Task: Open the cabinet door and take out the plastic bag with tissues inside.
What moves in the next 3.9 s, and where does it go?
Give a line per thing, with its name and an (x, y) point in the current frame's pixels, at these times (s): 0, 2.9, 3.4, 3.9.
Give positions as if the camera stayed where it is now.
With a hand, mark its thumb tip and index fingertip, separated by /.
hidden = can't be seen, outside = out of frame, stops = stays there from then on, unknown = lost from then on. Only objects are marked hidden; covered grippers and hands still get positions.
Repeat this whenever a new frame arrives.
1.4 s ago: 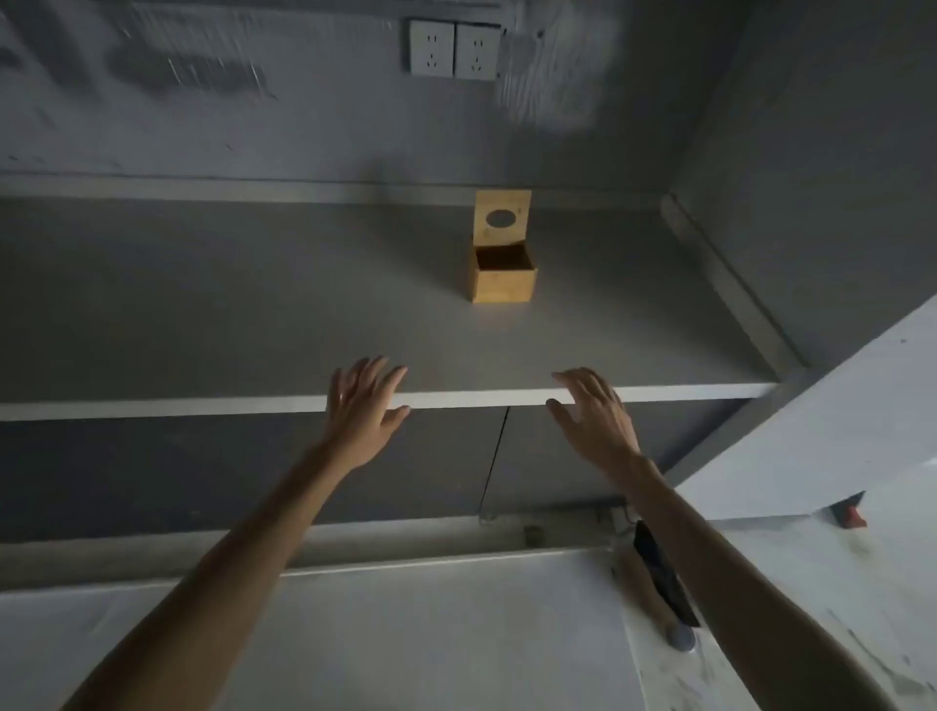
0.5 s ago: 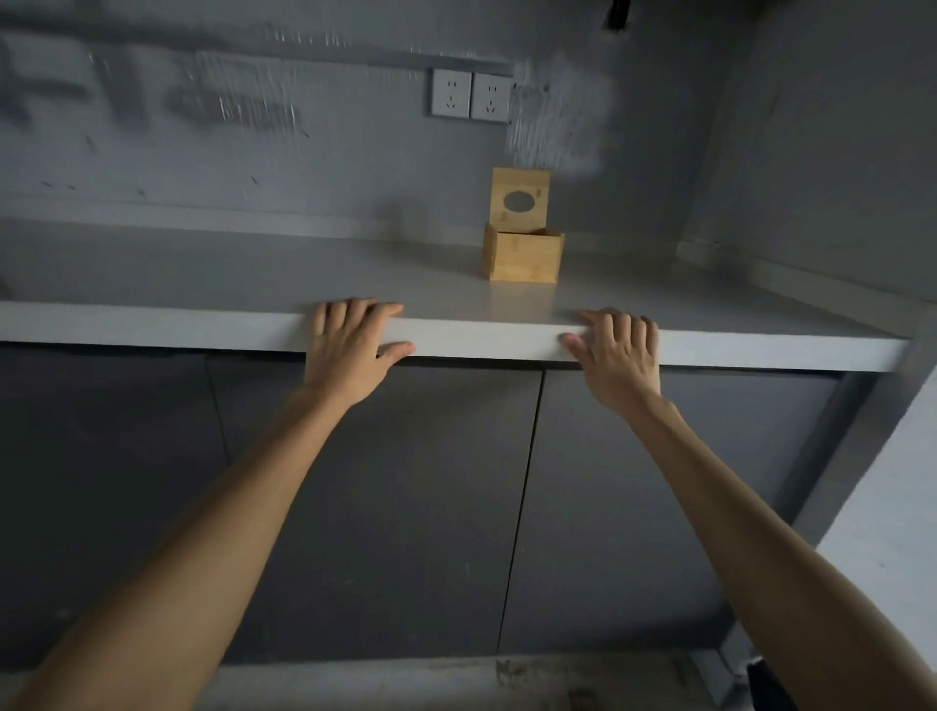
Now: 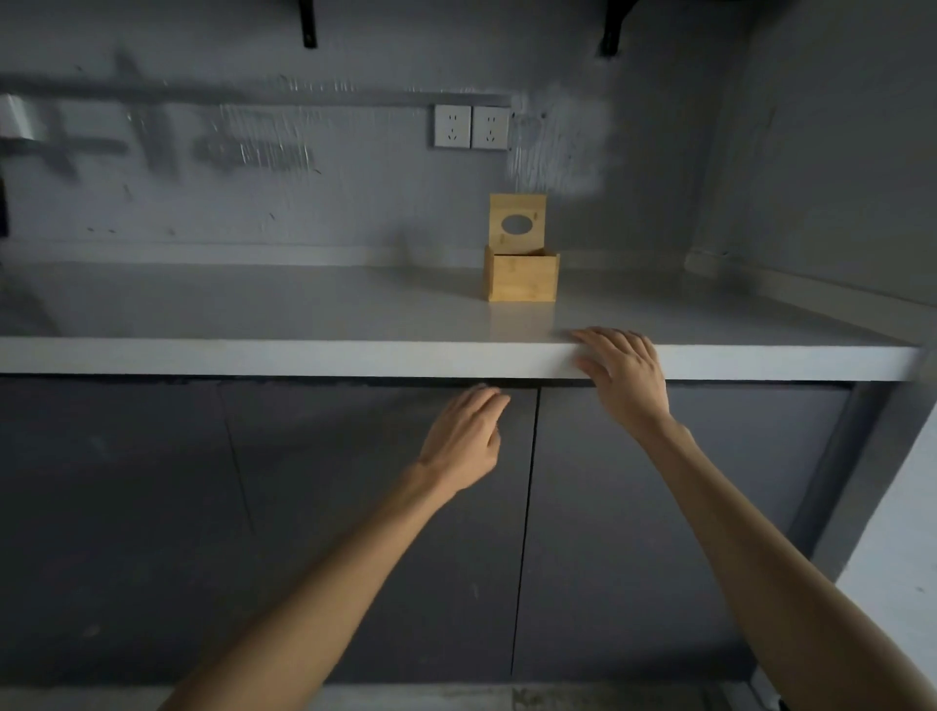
dark gray cabinet door: (381, 528) outside (171, 707) (102, 703)
left hand: (491, 428)/(502, 398) (163, 559)/(154, 502) (157, 561)/(149, 500) (79, 579)/(88, 509)

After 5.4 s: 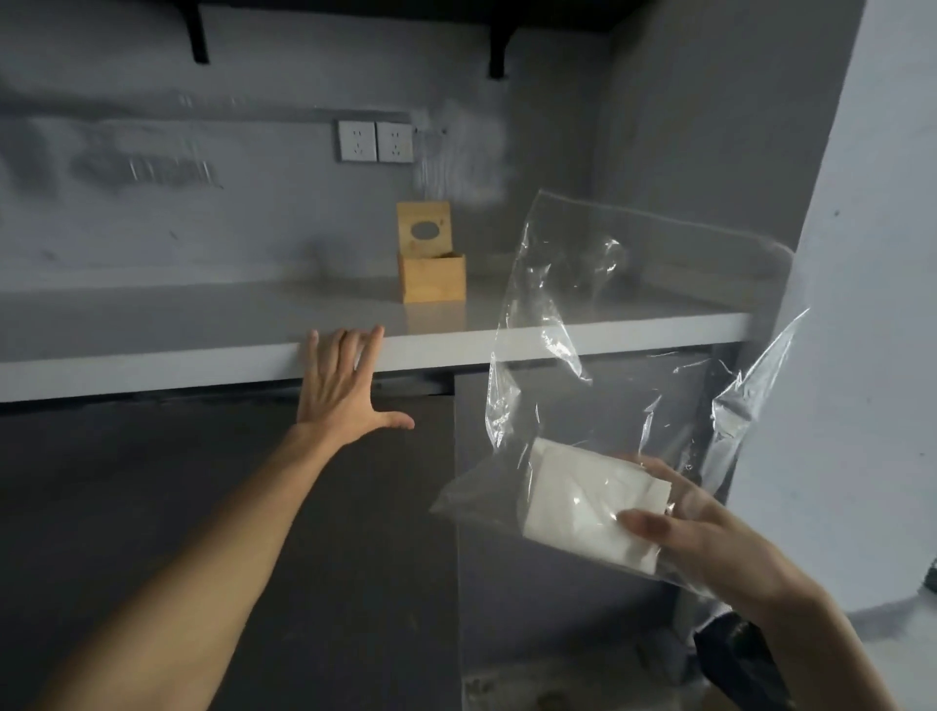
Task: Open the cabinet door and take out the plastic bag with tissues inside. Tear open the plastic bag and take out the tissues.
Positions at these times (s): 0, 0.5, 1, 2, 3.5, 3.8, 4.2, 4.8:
dark gray cabinet door: (293, 557) (314, 542) stops
clear plastic bag: (622, 396) (504, 300) outside outside outside outside outside outside
white tissue stack: (593, 506) (501, 401) outside outside outside outside outside outside
left hand: (416, 428)/(371, 333) (383, 392)/(360, 339) outside/(287, 21) outside outside outside outside outside
right hand: (621, 525)/(597, 471) (527, 399)/(513, 368) outside outside outside outside outside outside

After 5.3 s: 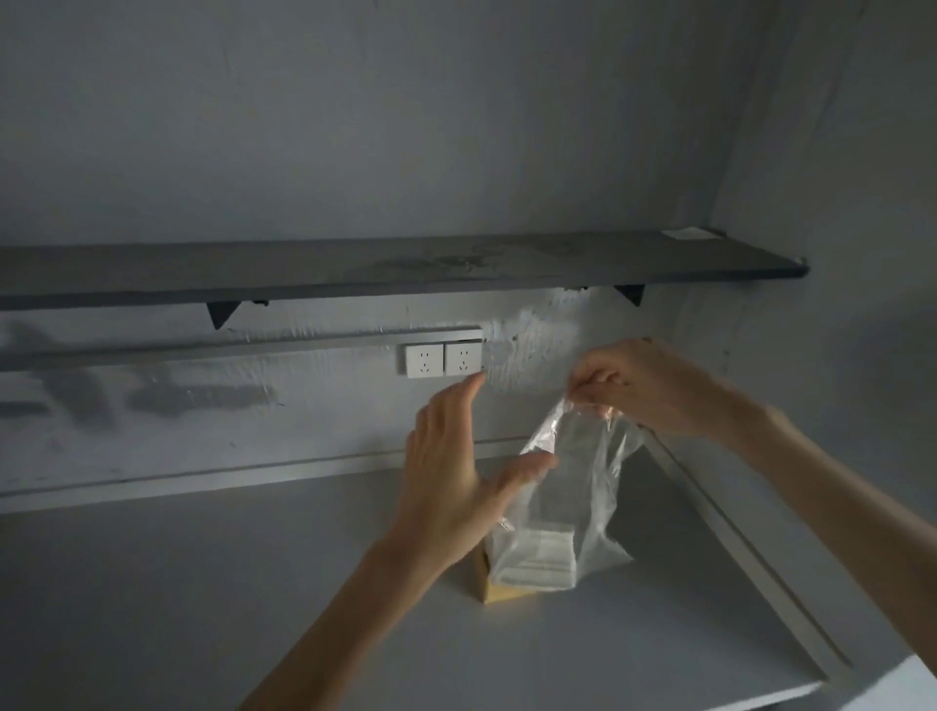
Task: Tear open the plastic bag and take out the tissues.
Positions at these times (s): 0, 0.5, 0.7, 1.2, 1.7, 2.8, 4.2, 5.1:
clear plastic bag: (564, 498) (621, 502) (639, 527) (614, 521) (583, 524) (497, 570) (520, 559) (524, 583)
white tissue stack: (534, 557) (604, 591) (626, 613) (593, 583) (580, 584) (485, 616) (498, 608) (480, 657)
left hand: (552, 454)/(486, 373) (636, 586)/(568, 411) (666, 551)/(589, 423) (661, 497)/(596, 442) (511, 457)/(518, 462) (440, 549)/(442, 532) (439, 590)/(469, 533) (461, 591)/(464, 522)
right hand: (570, 399)/(567, 401) (617, 359)/(619, 372) (609, 372)/(621, 391) (586, 414)/(589, 430) (581, 447)/(579, 442) (576, 533)/(564, 515) (570, 532)/(546, 507) (472, 642)/(479, 636)

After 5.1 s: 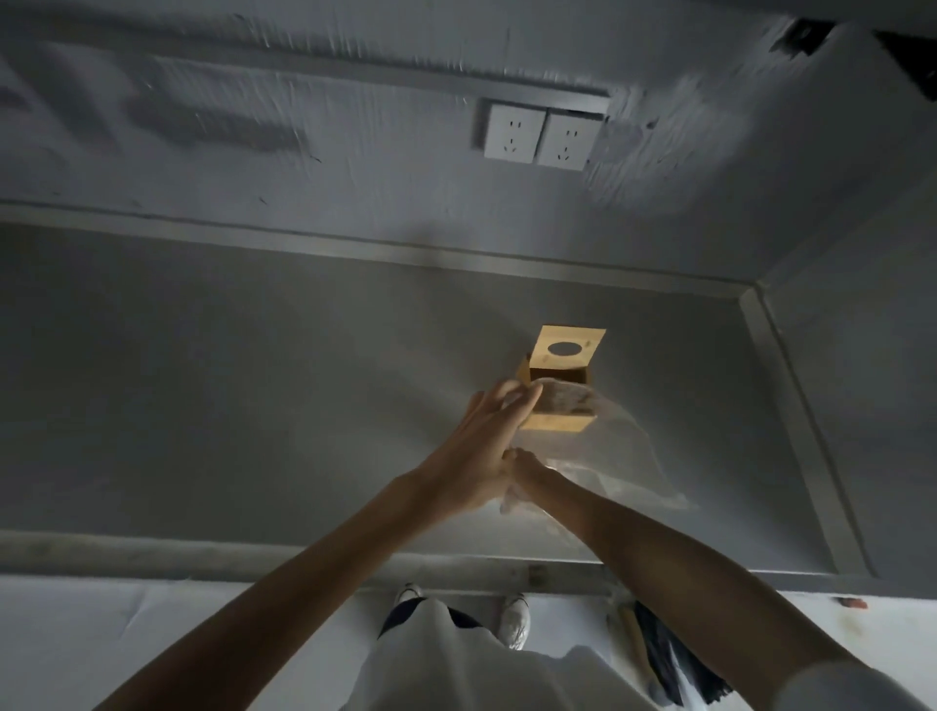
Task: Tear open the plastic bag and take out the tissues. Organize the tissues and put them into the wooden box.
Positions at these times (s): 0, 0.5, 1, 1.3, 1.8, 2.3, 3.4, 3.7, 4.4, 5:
clear plastic bag: (593, 454) (556, 493) (583, 494) (569, 498) (493, 467) (437, 454) (402, 420) stops
white tissue stack: (516, 493) (499, 500) (559, 469) (544, 460) (504, 458) (506, 485) (635, 421) (670, 448) (635, 504) (630, 504)
left hand: (519, 448)/(541, 376) (564, 438)/(592, 390) (537, 447)/(511, 422) (531, 441)/(515, 446) (450, 435)/(442, 434) (372, 382)/(363, 390) (545, 424)/(493, 411) (654, 465)/(598, 383) (609, 530)/(625, 461) (592, 529)/(606, 486)
right hand: (507, 470)/(513, 463) (488, 500)/(499, 472) (579, 461)/(545, 455) (558, 452)/(541, 439) (497, 460)/(493, 412) (505, 482)/(488, 443) (631, 426)/(604, 415) (645, 457)/(631, 453) (627, 530)/(639, 480) (636, 532)/(627, 481)

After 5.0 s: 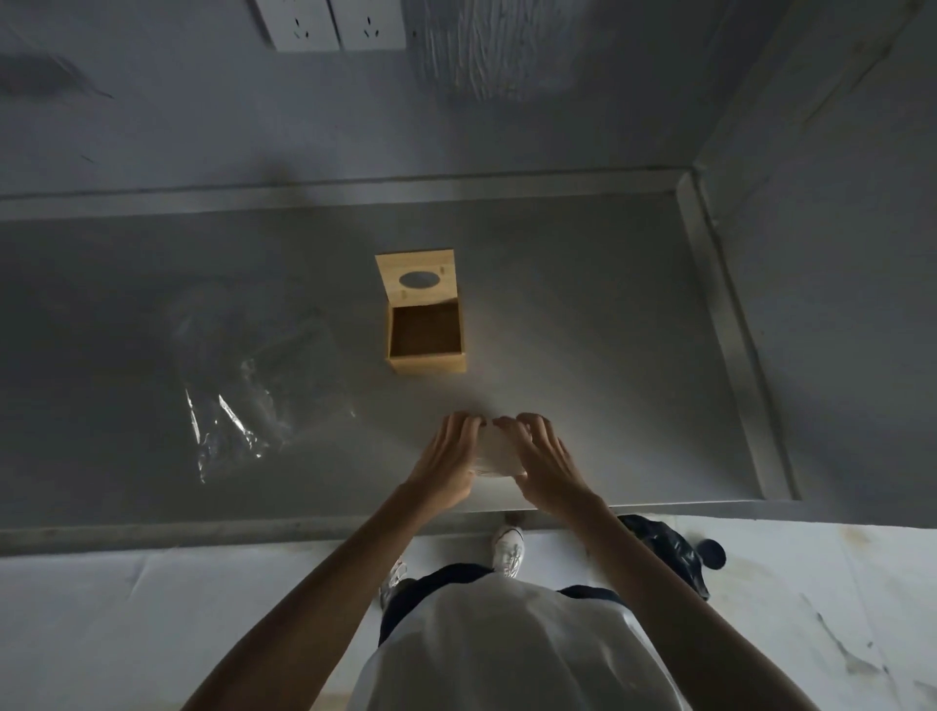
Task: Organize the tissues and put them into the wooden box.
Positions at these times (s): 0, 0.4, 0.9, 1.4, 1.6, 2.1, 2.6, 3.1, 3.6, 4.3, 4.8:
white tissue stack: (496, 449) (487, 447) (500, 428) (501, 435) (500, 436) (462, 458) (390, 482) (379, 458) (425, 310) (428, 337) (424, 345)
left hand: (467, 478)/(478, 430) (473, 475)/(465, 409) (487, 424)/(483, 434) (485, 438)/(466, 415) (486, 455)/(479, 407) (436, 466)/(437, 438) (363, 499)/(377, 459) (370, 472)/(375, 438) (385, 276)/(395, 233) (386, 267)/(400, 272) (393, 269)/(396, 279)
right hand: (515, 476)/(499, 423) (509, 474)/(510, 418) (524, 423)/(534, 417) (517, 448)/(533, 428) (521, 463)/(533, 436) (486, 476)/(491, 442) (405, 525)/(398, 462) (385, 495)/(384, 440) (421, 305)/(402, 257) (423, 329)/(411, 313) (419, 339)/(424, 334)

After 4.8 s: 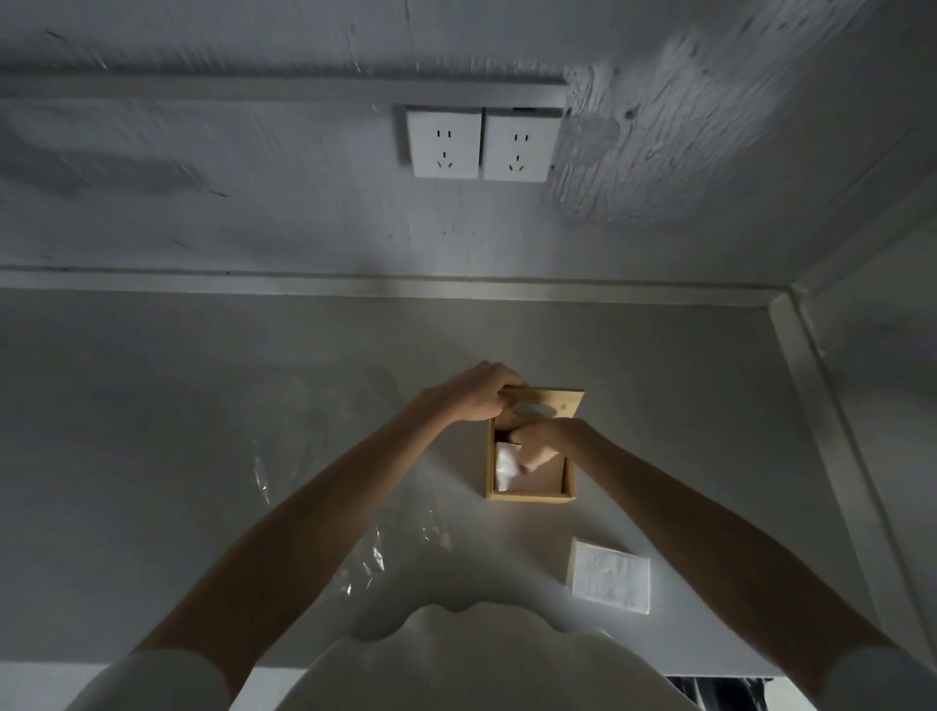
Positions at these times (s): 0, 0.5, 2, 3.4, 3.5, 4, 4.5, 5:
white tissue stack: (609, 576) (609, 576) (626, 594) (548, 448) (535, 454) (533, 474) stops
left hand: (510, 399)/(512, 410) (507, 399)/(511, 406) (598, 597)/(594, 558) (495, 378)/(498, 348) (503, 382)/(515, 364) (507, 395)/(528, 393) (506, 397)/(524, 390) (518, 399)/(511, 396)
right hand: (527, 471)/(525, 458) (513, 465)/(509, 456) (650, 615)/(658, 582) (553, 437)/(541, 412) (536, 441)/(524, 417) (530, 456)/(520, 446) (529, 468)/(533, 467) (504, 490)/(509, 456)

